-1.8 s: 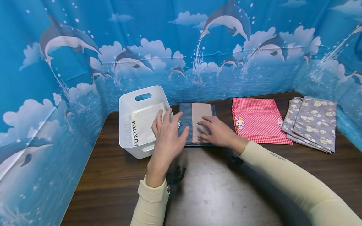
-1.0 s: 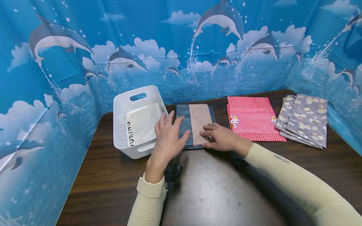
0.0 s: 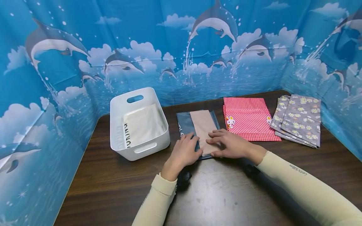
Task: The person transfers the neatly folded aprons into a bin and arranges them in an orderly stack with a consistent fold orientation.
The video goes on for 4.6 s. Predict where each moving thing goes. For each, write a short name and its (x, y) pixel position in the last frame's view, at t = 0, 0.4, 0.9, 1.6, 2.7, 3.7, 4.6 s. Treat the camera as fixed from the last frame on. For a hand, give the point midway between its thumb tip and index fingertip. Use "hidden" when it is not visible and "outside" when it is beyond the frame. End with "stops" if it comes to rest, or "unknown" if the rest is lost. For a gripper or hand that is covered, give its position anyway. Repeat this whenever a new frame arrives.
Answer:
left hand: (197, 143) (197, 145) (197, 146) (185, 137) (180, 133) (186, 139) (185, 138)
right hand: (204, 148) (204, 147) (204, 145) (209, 130) (210, 139) (210, 133) (206, 135)

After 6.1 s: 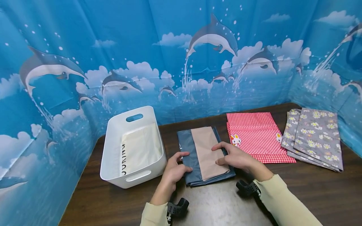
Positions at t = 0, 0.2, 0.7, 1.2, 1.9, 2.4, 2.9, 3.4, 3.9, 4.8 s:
folded blue and pink apron: (204, 155) (204, 155) (203, 155) (204, 155) (204, 155) (204, 155) (204, 155) (203, 155) (203, 155) (202, 147)
left hand: (187, 161) (187, 161) (187, 160) (187, 161) (187, 161) (187, 161) (187, 161) (187, 160) (187, 161) (182, 150)
right hand: (209, 156) (209, 156) (209, 156) (210, 156) (209, 156) (209, 157) (209, 156) (209, 156) (209, 156) (208, 144)

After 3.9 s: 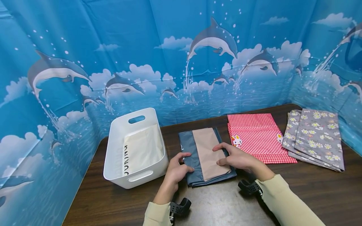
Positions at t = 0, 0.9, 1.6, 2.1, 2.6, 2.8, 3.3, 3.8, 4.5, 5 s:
folded blue and pink apron: (205, 156) (203, 147) (201, 143) (198, 141) (194, 139) (193, 139) (192, 138) (192, 137) (194, 134) (194, 134)
left hand: (188, 161) (183, 150) (178, 144) (175, 142) (171, 142) stops
right hand: (210, 156) (209, 145) (210, 141) (209, 141) (207, 143) (207, 144) (209, 143) (208, 142) stops

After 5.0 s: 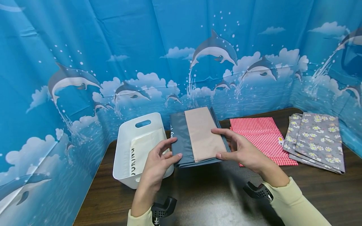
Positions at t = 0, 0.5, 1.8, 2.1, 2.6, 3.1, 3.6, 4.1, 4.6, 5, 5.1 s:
folded blue and pink apron: (196, 136) (197, 136) (185, 137) (170, 136) (155, 136) (147, 136) (141, 139) stops
left hand: (175, 147) (176, 146) (161, 145) (146, 145) (129, 148) (122, 149) (116, 152) stops
right hand: (210, 142) (210, 142) (198, 145) (182, 143) (166, 142) (157, 144) (151, 146) (149, 148) stops

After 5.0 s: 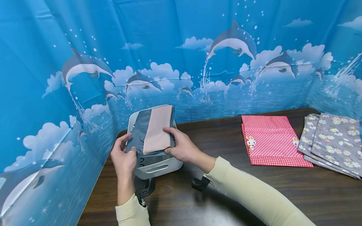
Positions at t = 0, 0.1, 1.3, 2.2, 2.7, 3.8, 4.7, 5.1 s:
folded blue and pink apron: (152, 131) (151, 131) (151, 131) (150, 132) (149, 133) (149, 133) (154, 145) (158, 143)
left hand: (127, 141) (128, 142) (126, 140) (125, 141) (124, 142) (124, 144) (121, 142) (147, 135)
right hand: (159, 138) (160, 139) (160, 139) (159, 140) (159, 141) (159, 141) (155, 141) (179, 138)

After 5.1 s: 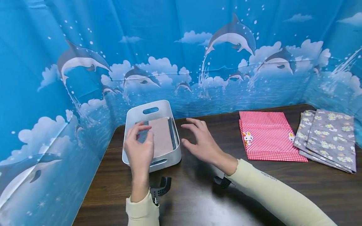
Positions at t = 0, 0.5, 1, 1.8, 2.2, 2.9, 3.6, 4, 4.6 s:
folded red gingham apron: (269, 135) (269, 135) (272, 135) (272, 135) (265, 138) (248, 143) (241, 145) (234, 147) (234, 147)
left hand: (145, 130) (197, 139) (233, 164) (238, 173) (234, 168) (229, 167) (220, 170) (214, 164) (208, 156)
right hand: (177, 133) (212, 126) (245, 132) (253, 141) (248, 143) (232, 151) (240, 149) (237, 148) (249, 157)

